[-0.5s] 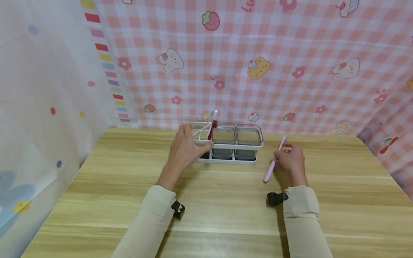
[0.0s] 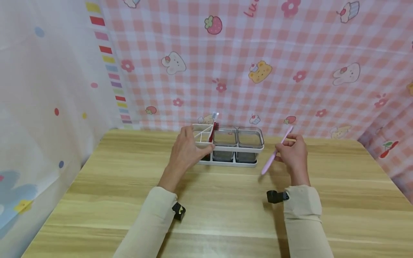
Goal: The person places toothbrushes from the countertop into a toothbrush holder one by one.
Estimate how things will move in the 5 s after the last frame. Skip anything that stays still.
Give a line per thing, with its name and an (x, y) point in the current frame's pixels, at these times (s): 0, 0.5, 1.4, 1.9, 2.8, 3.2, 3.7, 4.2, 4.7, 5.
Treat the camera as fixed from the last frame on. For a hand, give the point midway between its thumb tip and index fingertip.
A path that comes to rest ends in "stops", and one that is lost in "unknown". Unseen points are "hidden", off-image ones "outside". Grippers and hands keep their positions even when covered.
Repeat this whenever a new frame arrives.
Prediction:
pink toothbrush: (277, 150) (278, 138) (276, 114) (268, 110) (247, 110) (240, 112) (234, 116) (231, 113) (226, 116) (224, 117)
right hand: (278, 140) (279, 129) (279, 108) (270, 104) (249, 103) (241, 107) (237, 108) (233, 108) (226, 110) (223, 111)

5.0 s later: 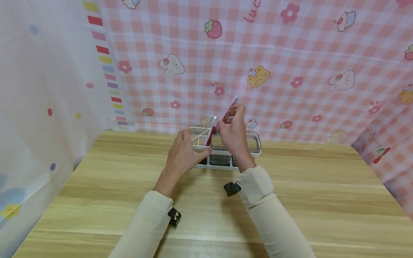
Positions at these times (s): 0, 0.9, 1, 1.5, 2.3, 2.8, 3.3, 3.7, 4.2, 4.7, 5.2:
pink toothbrush: (223, 120) (217, 125) (216, 126) (214, 127) (212, 130) (211, 130) (211, 132) (210, 132) stops
right hand: (221, 114) (216, 121) (216, 121) (214, 124) (212, 127) (211, 127) (211, 128) (210, 128) stops

